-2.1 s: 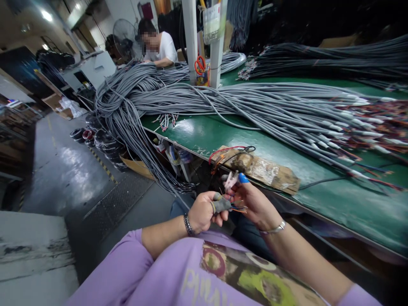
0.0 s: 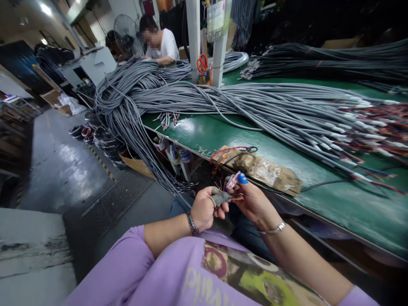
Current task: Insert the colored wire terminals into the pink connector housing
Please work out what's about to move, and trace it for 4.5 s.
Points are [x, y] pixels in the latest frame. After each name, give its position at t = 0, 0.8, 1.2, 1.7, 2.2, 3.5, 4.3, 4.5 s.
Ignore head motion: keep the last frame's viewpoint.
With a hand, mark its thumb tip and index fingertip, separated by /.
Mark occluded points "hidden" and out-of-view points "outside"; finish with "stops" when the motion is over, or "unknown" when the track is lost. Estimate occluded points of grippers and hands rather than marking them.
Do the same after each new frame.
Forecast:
left hand: [228, 194]/[222, 199] [230, 197]/[224, 203] [229, 198]/[223, 204] [228, 199]/[223, 206] [226, 195]/[221, 201] [227, 201]/[222, 207] [226, 201]/[221, 208] [223, 198]/[219, 204]
right hand: [241, 173]/[231, 185] [241, 175]/[228, 179] [241, 174]/[231, 183] [238, 177]/[230, 181] [242, 173]/[229, 181] [233, 194]/[227, 195] [228, 198]/[228, 199] [243, 188]/[235, 197]

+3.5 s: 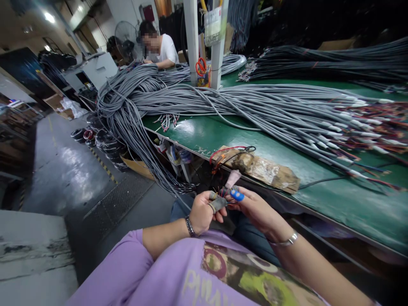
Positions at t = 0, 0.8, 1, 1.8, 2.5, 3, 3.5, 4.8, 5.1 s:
left hand: [226, 199]/[221, 205] [226, 199]/[221, 207] [222, 196]/[219, 202] [227, 193]/[221, 199] [233, 207]/[225, 211] [230, 202]/[224, 210] [227, 200]/[222, 206] [230, 192]/[227, 199] [231, 194]/[228, 201]
right hand: [232, 191]/[226, 194] [227, 196]/[227, 197] [242, 186]/[234, 195] unknown

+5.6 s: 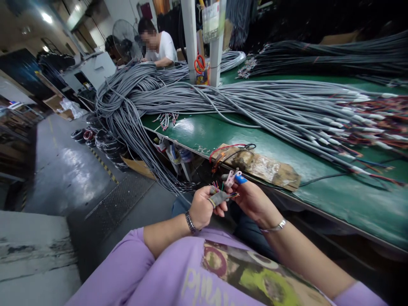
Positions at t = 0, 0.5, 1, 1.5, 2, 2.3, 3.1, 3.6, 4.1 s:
left hand: [226, 192]/[223, 199] [229, 192]/[224, 198] [226, 195]/[222, 202] [226, 190]/[222, 197] [229, 191]/[224, 199] [225, 193]/[221, 200] [229, 201]/[224, 206] [232, 203]/[228, 210] [219, 191]/[220, 199]
right hand: [236, 174]/[229, 180] [237, 171]/[230, 179] [242, 172]/[229, 179] [238, 170]/[228, 179] [237, 172]/[229, 178] [241, 175]/[231, 183] [233, 193]/[229, 195] [223, 196]/[227, 200] [223, 194]/[226, 199]

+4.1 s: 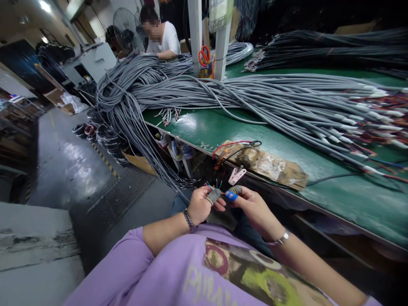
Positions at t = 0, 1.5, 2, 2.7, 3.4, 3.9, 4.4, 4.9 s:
gray cable with colored wire ends: [217, 191] [224, 189] stops
left hand: [222, 189]/[222, 197] [230, 189]/[230, 198] [234, 188]/[231, 196] [230, 189]/[229, 197] [228, 187]/[227, 196] [230, 189]/[229, 199] [231, 187]/[230, 194] [235, 189]/[233, 198]
right hand: [226, 192]/[229, 196] [247, 166]/[230, 176] [246, 165]/[233, 176] [244, 168]/[232, 175] [245, 167]/[235, 173] [245, 172]/[235, 177] [240, 169]/[232, 178] [240, 167]/[232, 172]

